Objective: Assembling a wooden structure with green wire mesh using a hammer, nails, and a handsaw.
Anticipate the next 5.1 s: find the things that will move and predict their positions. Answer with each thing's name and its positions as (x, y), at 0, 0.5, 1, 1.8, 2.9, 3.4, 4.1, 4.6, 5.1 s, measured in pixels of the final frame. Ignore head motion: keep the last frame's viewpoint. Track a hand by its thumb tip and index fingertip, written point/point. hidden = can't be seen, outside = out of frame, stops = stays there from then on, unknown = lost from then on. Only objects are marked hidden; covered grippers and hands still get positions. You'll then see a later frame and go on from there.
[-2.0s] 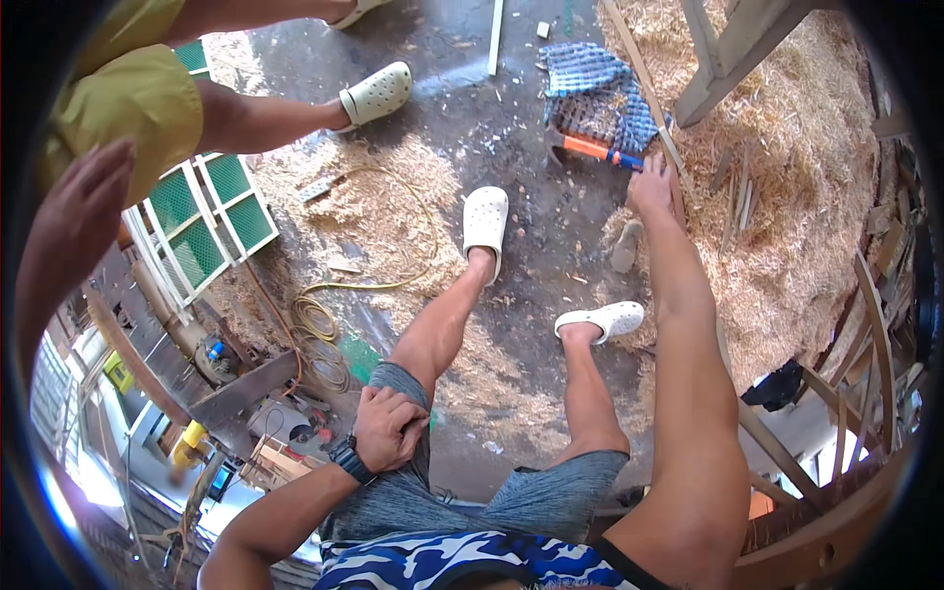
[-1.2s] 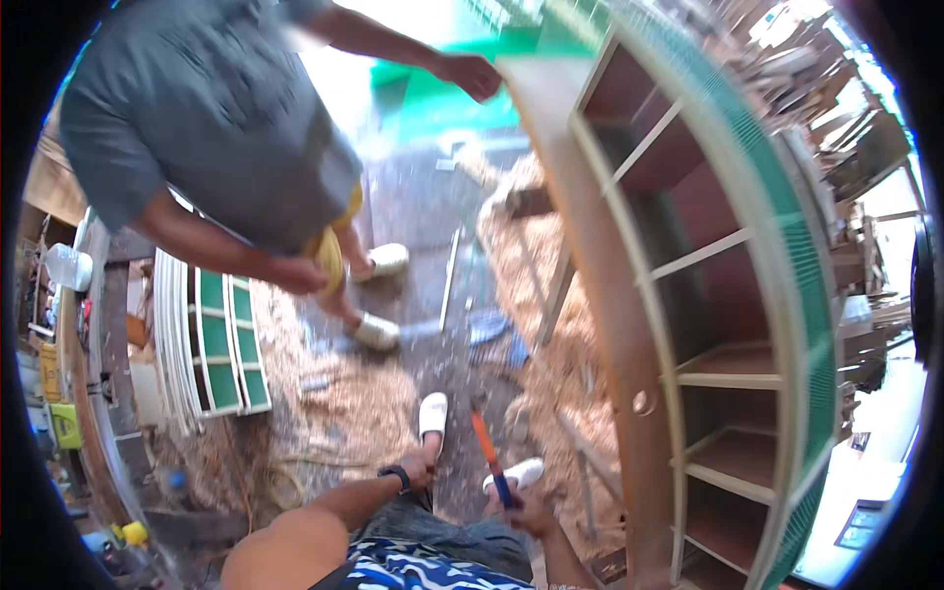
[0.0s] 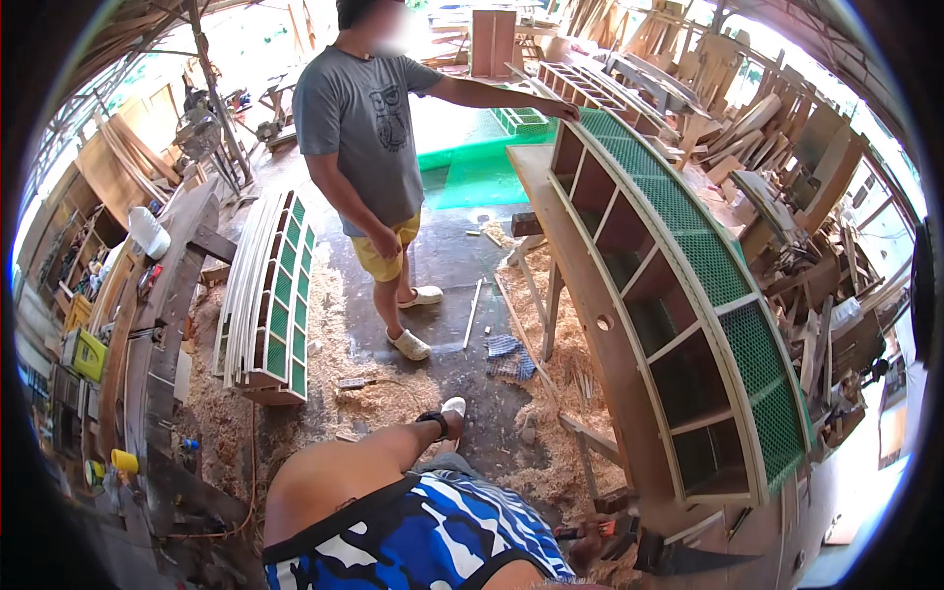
claw hammer with orange and blue handle: (593, 530) (602, 540) (603, 536) (608, 537) (605, 531) (599, 533) (600, 504) (602, 524) (612, 520)
left hand: (457, 432)/(454, 431) (444, 451)/(440, 451) (445, 445)/(442, 444) (432, 455)/(431, 453) (435, 460)/(434, 456) (438, 461)/(437, 457) (430, 472)/(428, 469) (438, 458)/(437, 456) (445, 449)/(442, 447)
right hand: (590, 515)/(598, 511) (606, 523)/(593, 537) (619, 520)/(605, 528) (621, 517)/(609, 523) (625, 509)/(611, 521) (626, 507)/(614, 518) (625, 480)/(614, 490) (627, 487)/(617, 497) (632, 498)/(621, 508)

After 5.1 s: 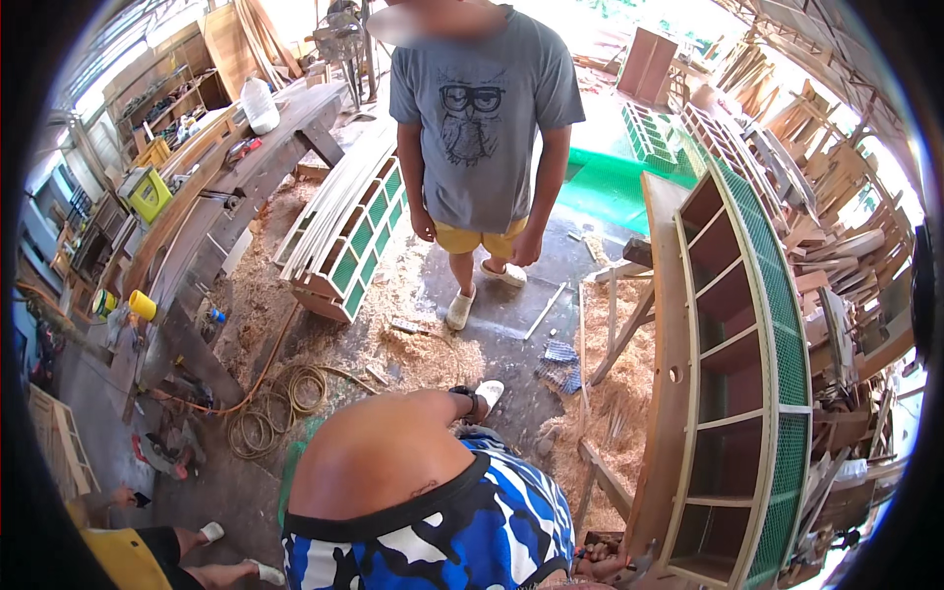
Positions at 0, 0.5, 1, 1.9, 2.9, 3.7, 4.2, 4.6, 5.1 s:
claw hammer with orange and blue handle: (603, 558) (606, 551) (610, 554) (605, 540) (599, 501) (633, 406) (642, 402) (645, 403) (639, 434)
left hand: (480, 426)/(477, 424) (471, 430)/(468, 428) (478, 432)/(475, 430) (449, 432)/(445, 432) (471, 377)/(465, 381) (563, 374)/(557, 375) (564, 367)/(558, 365) (572, 363)/(565, 361) (571, 376)/(575, 377)
right hand: (628, 544)/(615, 549) (631, 538)/(618, 542) (635, 537)/(621, 540) (630, 523)/(613, 529) (623, 489)/(611, 491) (659, 401)/(644, 411) (667, 395)/(650, 403) (673, 397)/(648, 409) (685, 450)/(651, 441)

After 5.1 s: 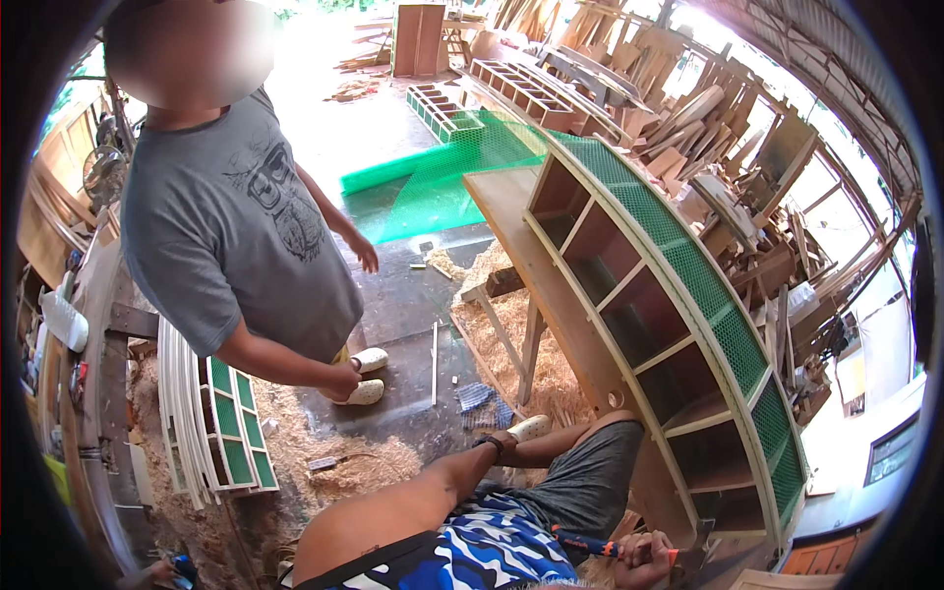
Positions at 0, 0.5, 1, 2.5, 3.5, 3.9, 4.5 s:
claw hammer with orange and blue handle: (634, 552) (631, 563) (623, 542) (661, 556) (720, 575) (701, 581) (671, 588)
left hand: (511, 450)/(514, 445) (532, 453)/(534, 453) (403, 477)/(399, 478) (457, 507)/(455, 514) outside unknown
right hand: (684, 540)/(649, 553) (653, 552)/(628, 546) (630, 524)/(619, 529) (673, 537)/(662, 546) (677, 569)/(671, 574) (678, 573)/(673, 576) (690, 568)/(685, 569)

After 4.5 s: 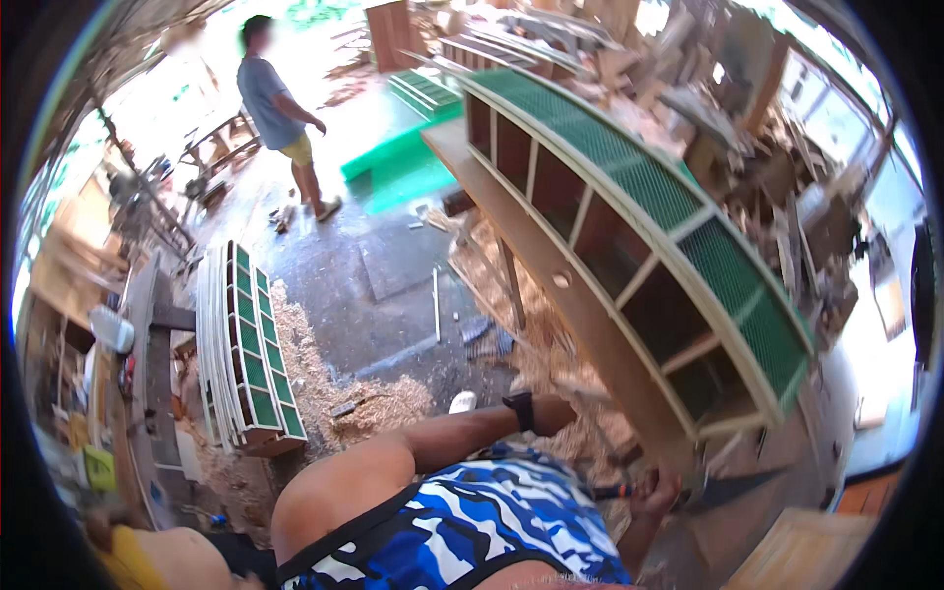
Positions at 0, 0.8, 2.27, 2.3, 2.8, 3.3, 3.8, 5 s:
claw hammer with orange and blue handle: (643, 490) (658, 507) (792, 322) (792, 318) (803, 298) (799, 300) (806, 331) (804, 362)
left hand: (563, 421)/(562, 420) (649, 356)/(651, 353) (765, 280)/(766, 280) (766, 280)/(767, 279) (766, 281)/(769, 279) (765, 284)/(767, 282) (755, 270)/(764, 264) (741, 255)/(752, 253)
right hand: (665, 464)/(658, 464) (669, 489)/(656, 491) (784, 323)/(800, 314) (785, 320)/(802, 310) (797, 307)/(810, 284) (793, 312)/(802, 285) (793, 335)/(814, 325) (808, 371)/(799, 347)

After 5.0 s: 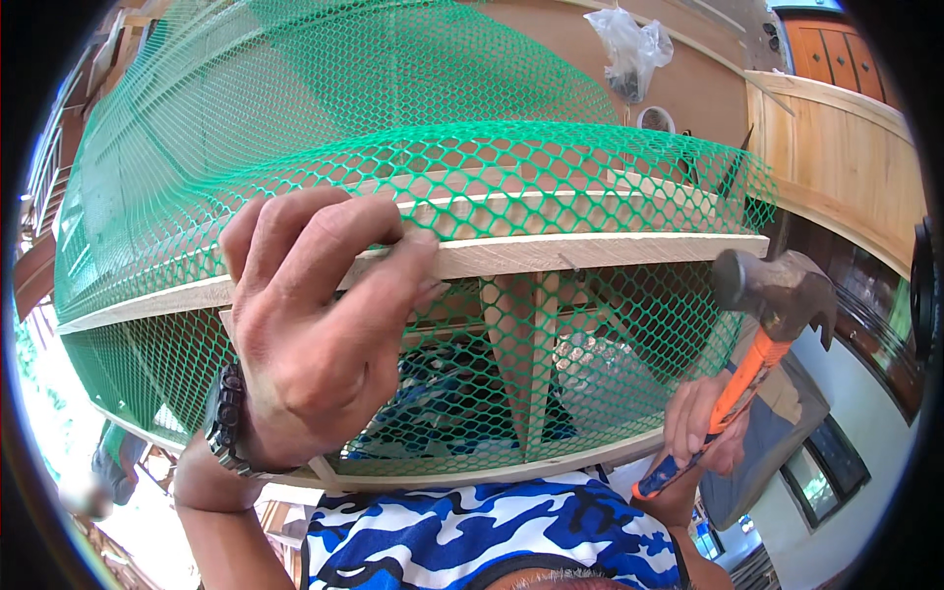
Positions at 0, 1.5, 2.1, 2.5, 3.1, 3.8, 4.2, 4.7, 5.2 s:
claw hammer with orange and blue handle: (733, 395) (659, 417) (660, 416) (661, 418) (651, 410) (693, 412) (693, 404) stops
left hand: (400, 286)/(421, 246) (394, 244)/(514, 190) (512, 170)/(519, 90) (539, 178)/(517, 107) (552, 163)/(503, 141) (518, 185)/(513, 143) (516, 318)/(548, 243) (547, 310)/(565, 218) (510, 299)/(555, 220)
right hand: (713, 484)/(709, 430) (599, 460)/(679, 388) (598, 457)/(680, 388) (600, 456)/(681, 391) (595, 465)/(669, 405) (604, 474)/(677, 396) (606, 476)/(683, 385) (593, 471)/(680, 386) (605, 475)/(680, 386)

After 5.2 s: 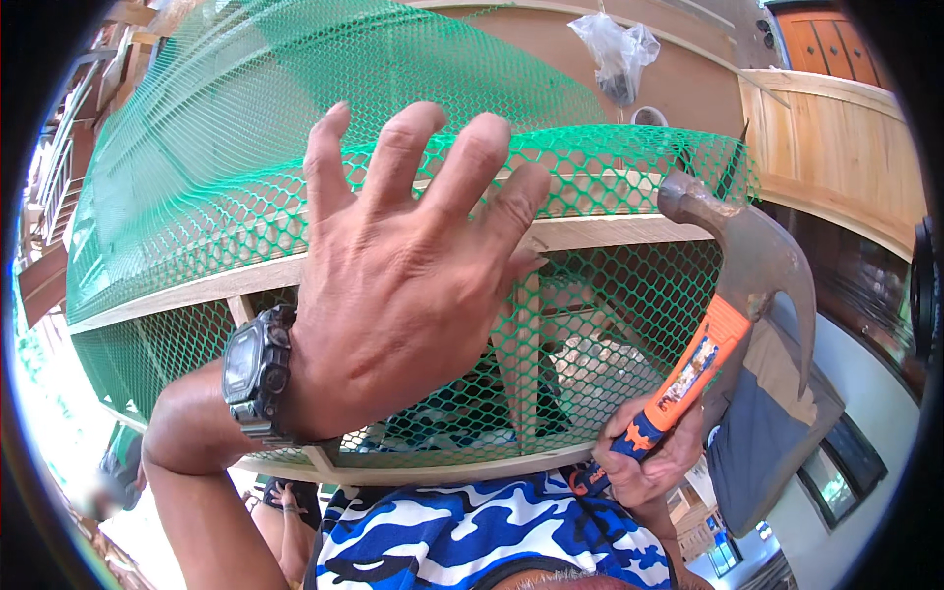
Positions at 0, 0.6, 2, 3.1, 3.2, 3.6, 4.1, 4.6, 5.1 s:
claw hammer with orange and blue handle: (687, 375) (695, 375) (683, 267) (672, 262) (674, 259) (668, 284) (666, 297) (657, 350) (656, 339)
left hand: (497, 263)/(530, 182) (500, 258)/(535, 181) (558, 103)/(564, 73) (564, 107)/(566, 75) (565, 102)/(566, 69) (562, 93)/(561, 62) (569, 107)/(563, 66) (569, 127)/(560, 80) (565, 120)/(562, 74)
right hand: (607, 454)/(681, 362) (603, 458)/(686, 359) (622, 356)/(669, 306) (638, 321)/(686, 311) (624, 325)/(669, 299) (615, 351)/(646, 317) (621, 337)/(675, 278) (604, 376)/(666, 307) (619, 366)/(669, 303)

